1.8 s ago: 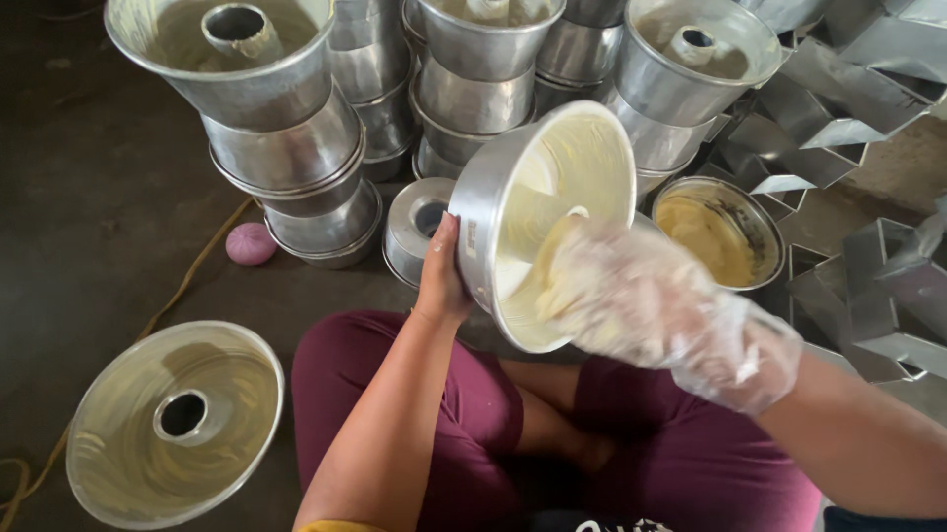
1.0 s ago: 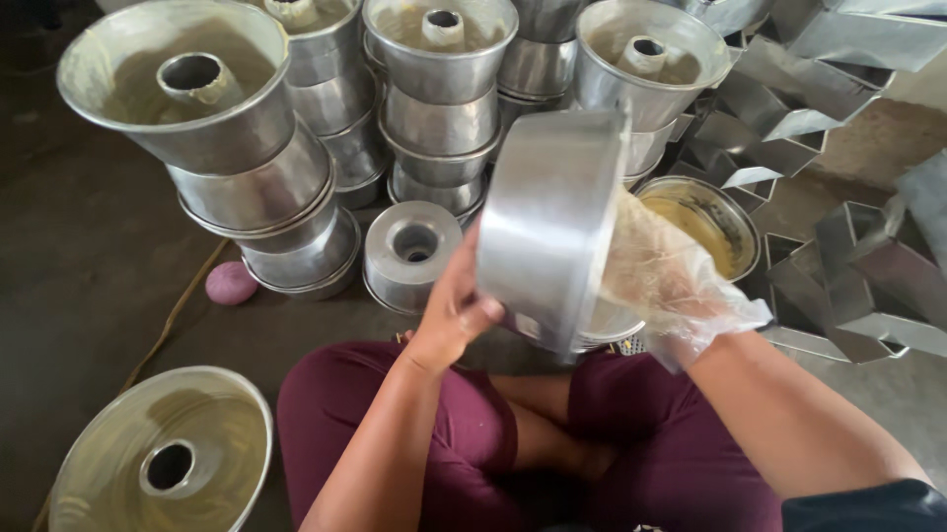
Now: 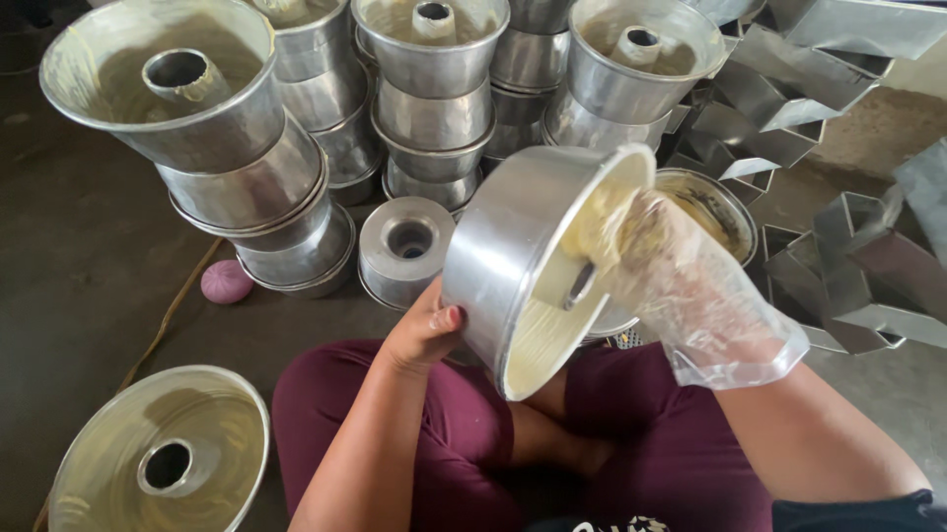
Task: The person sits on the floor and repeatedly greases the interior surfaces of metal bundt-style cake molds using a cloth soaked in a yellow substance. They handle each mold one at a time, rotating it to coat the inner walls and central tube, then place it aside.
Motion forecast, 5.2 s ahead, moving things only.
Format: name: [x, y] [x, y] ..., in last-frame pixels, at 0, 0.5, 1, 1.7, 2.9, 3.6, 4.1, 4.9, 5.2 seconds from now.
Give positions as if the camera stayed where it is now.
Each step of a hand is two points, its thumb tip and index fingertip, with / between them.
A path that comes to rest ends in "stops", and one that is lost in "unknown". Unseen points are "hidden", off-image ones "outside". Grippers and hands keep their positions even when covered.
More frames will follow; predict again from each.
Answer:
large aluminum bundt mold: [545, 266] [517, 240] [502, 210] [467, 207] [494, 241] [477, 218] [165, 265] [121, 481] [166, 455]
yellow grease-soaked cloth: [614, 225] [572, 204] [551, 260] [484, 174] [490, 179] [527, 260] [273, 348] [139, 305] [165, 294]
left hand: [451, 314]/[498, 260] [454, 311]/[482, 249] [448, 312]/[464, 250] [354, 280]/[405, 241] [371, 253]/[409, 222] [345, 246]/[389, 219] [109, 396]/[128, 355] [186, 492]/[90, 491] [231, 465]/[152, 455]
right hand: [644, 219]/[613, 211] [617, 198]/[574, 183] [568, 267]/[543, 226] [533, 262]/[506, 212] [503, 258]/[484, 209] [577, 272]/[537, 251] [300, 391]/[269, 382] [147, 281]/[133, 279] [177, 274]/[160, 267]

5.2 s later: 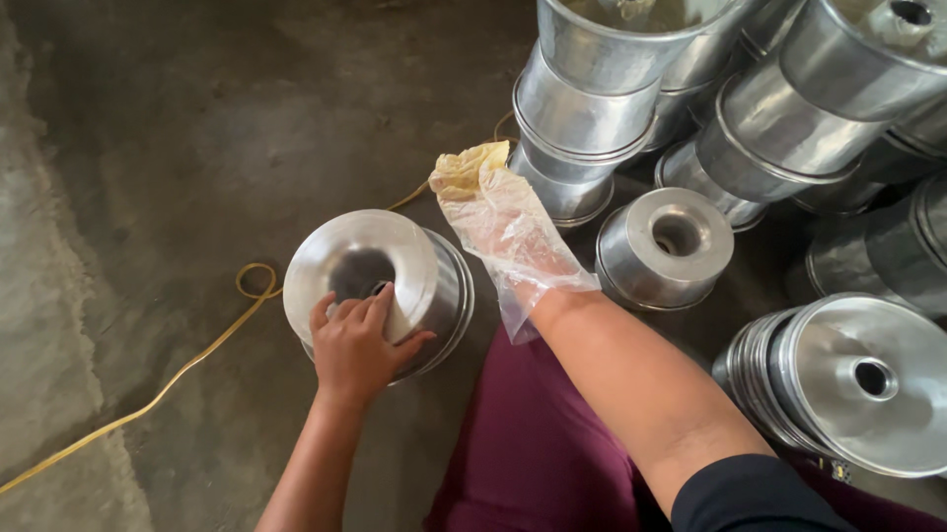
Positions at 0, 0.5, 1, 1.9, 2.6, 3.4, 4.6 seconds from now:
large aluminum bundt mold: [376, 290] [376, 288] [365, 269] stops
small aluminum bundt mold: [870, 383] [870, 383] [870, 383] [846, 383] [868, 400] outside [783, 321]
yellow grease-soaked cloth: [466, 171] [474, 167] [627, 148] [901, 347] outside outside hidden
left hand: [428, 332]/[387, 288] [434, 330]/[397, 285] [521, 250]/[510, 208] [785, 327]/[775, 301] [790, 339]/[792, 322] [858, 407]/[844, 352] [760, 279]/[769, 293]
right hand: [486, 160]/[474, 147] [493, 157]/[485, 146] [610, 158]/[596, 140] [906, 357]/[889, 341] [939, 377]/[932, 353] [887, 373]/[914, 344] [807, 321]/[787, 299]

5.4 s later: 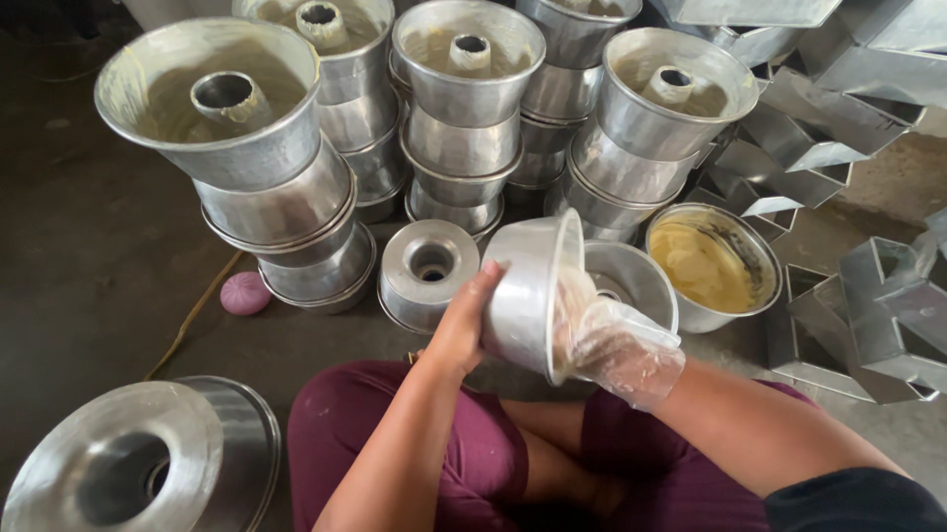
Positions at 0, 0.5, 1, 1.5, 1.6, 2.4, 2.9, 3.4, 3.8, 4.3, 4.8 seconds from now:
small aluminum bundt mold: [536, 296] [576, 284] [577, 285] [537, 286] [545, 284] [518, 269] [515, 264] [510, 260] [534, 276] [512, 267] [512, 262]
yellow grease-soaked cloth: hidden hidden hidden hidden hidden [670, 271] [671, 270] [714, 222] [590, 268] [537, 317] [546, 326]
left hand: [492, 262]/[519, 266] [539, 302]/[556, 280] [549, 336]/[556, 301] [514, 281]/[521, 282] [528, 292]/[528, 285] [461, 277]/[486, 268] [456, 274]/[477, 262] [435, 267]/[463, 250] [515, 302]/[508, 272] [447, 262]/[463, 254] [481, 271]/[490, 258]
right hand: [518, 285]/[498, 282] [576, 240]/[551, 247] [567, 261]/[551, 256] [536, 283]/[514, 259] [545, 269]/[529, 238] [652, 260]/[657, 268] [655, 261]/[656, 269] [705, 209]/[691, 208] [565, 286]/[549, 289] [530, 309]/[513, 307] [543, 301]/[524, 294]

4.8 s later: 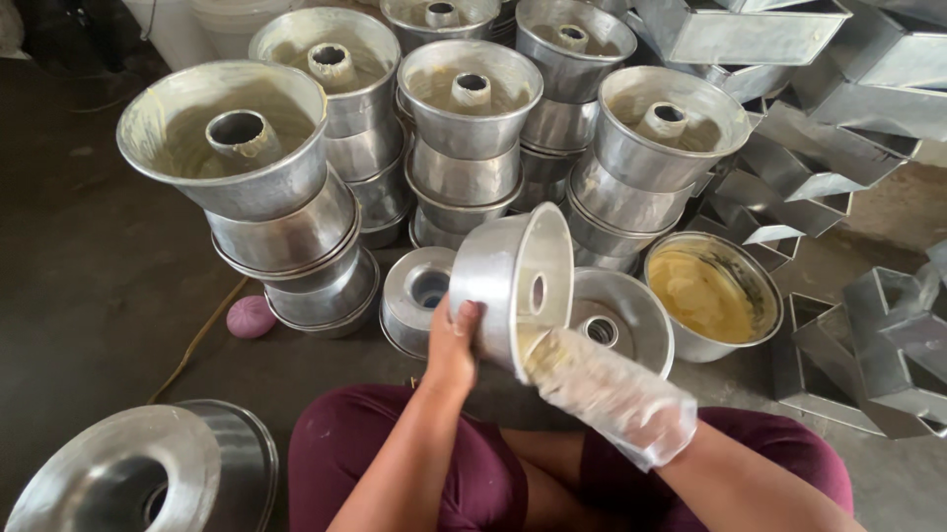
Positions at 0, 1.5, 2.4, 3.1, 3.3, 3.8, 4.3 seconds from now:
small aluminum bundt mold: [512, 291] [522, 305] [526, 302] [525, 305] [515, 305] [514, 302] [533, 294]
yellow grease-soaked cloth: [545, 356] [560, 368] [561, 352] [553, 310] [522, 361] [509, 353] [562, 319]
left hand: [481, 299]/[491, 286] [503, 323]/[511, 314] [459, 294]/[485, 289] [461, 300]/[486, 281] [437, 298]/[471, 282] [423, 283]/[467, 271] [504, 323]/[508, 293]
right hand: [542, 331]/[523, 323] [555, 334]/[532, 332] [574, 338]/[552, 331] [555, 296]/[538, 287] [531, 356]/[512, 344] [544, 341]/[524, 332] [551, 347]/[531, 338]

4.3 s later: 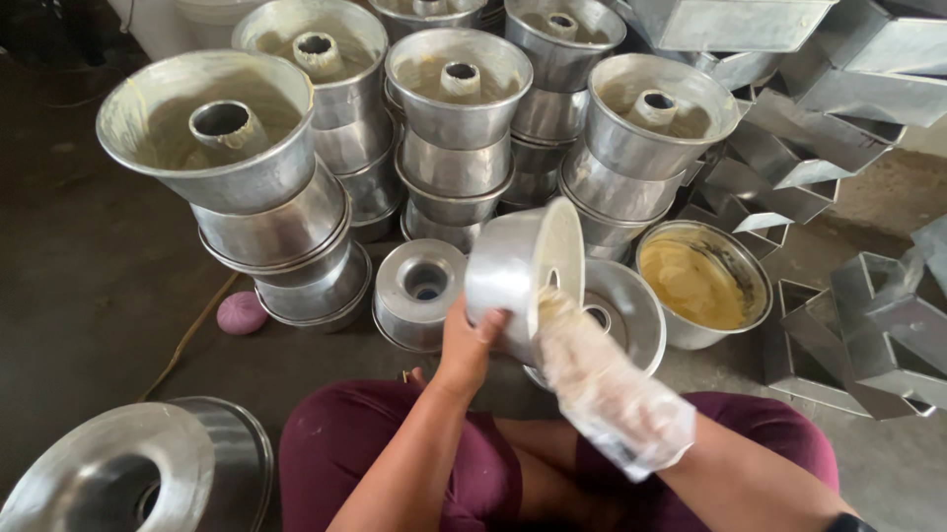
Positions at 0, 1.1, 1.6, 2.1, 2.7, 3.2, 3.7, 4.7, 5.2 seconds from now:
small aluminum bundt mold: [525, 284] [526, 305] [550, 310] [589, 303] [593, 309] [563, 310] [544, 331] [575, 323] [588, 323]
yellow grease-soaked cloth: [555, 307] [547, 347] hidden hidden hidden hidden hidden hidden hidden
left hand: [497, 312]/[501, 283] [467, 299]/[493, 288] [521, 311]/[530, 301] [566, 376]/[562, 310] [574, 389]/[558, 321] [547, 342]/[551, 314] [517, 327]/[538, 327] [552, 345]/[550, 314] [574, 378]/[567, 329]
right hand: [544, 336]/[524, 327] [539, 339]/[524, 325] [542, 342]/[540, 318] [564, 289]/[553, 282] [597, 283]/[578, 272] [561, 301]/[548, 294] [544, 323]/[533, 315] [572, 317]/[558, 297] [560, 339]/[552, 311]

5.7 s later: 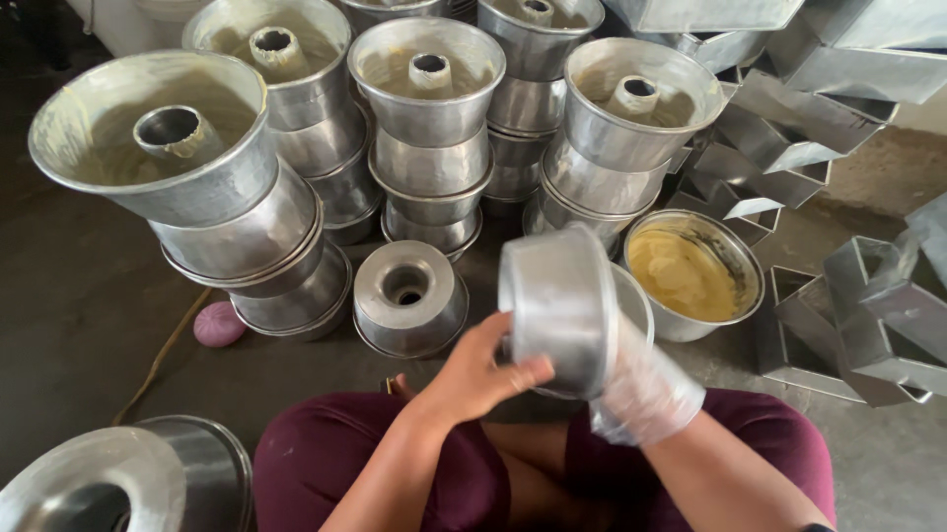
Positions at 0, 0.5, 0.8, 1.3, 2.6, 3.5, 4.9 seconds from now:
small aluminum bundt mold: [559, 313] [527, 324] [587, 314] [553, 313] [501, 306] [398, 243] [397, 269]
yellow grease-soaked cloth: hidden hidden hidden hidden [531, 346] [503, 217] [510, 227]
left hand: [544, 369]/[537, 323] [502, 309]/[514, 300] [562, 388]/[548, 323] [536, 354]/[535, 308] [452, 311]/[469, 287] [313, 277]/[345, 243] [367, 307]/[291, 285]
right hand: [544, 311]/[529, 287] [534, 300]/[523, 285] [575, 290]/[551, 273] [547, 279]/[536, 276] [515, 336]/[504, 320] [513, 259]/[507, 248] [533, 261]/[512, 238]

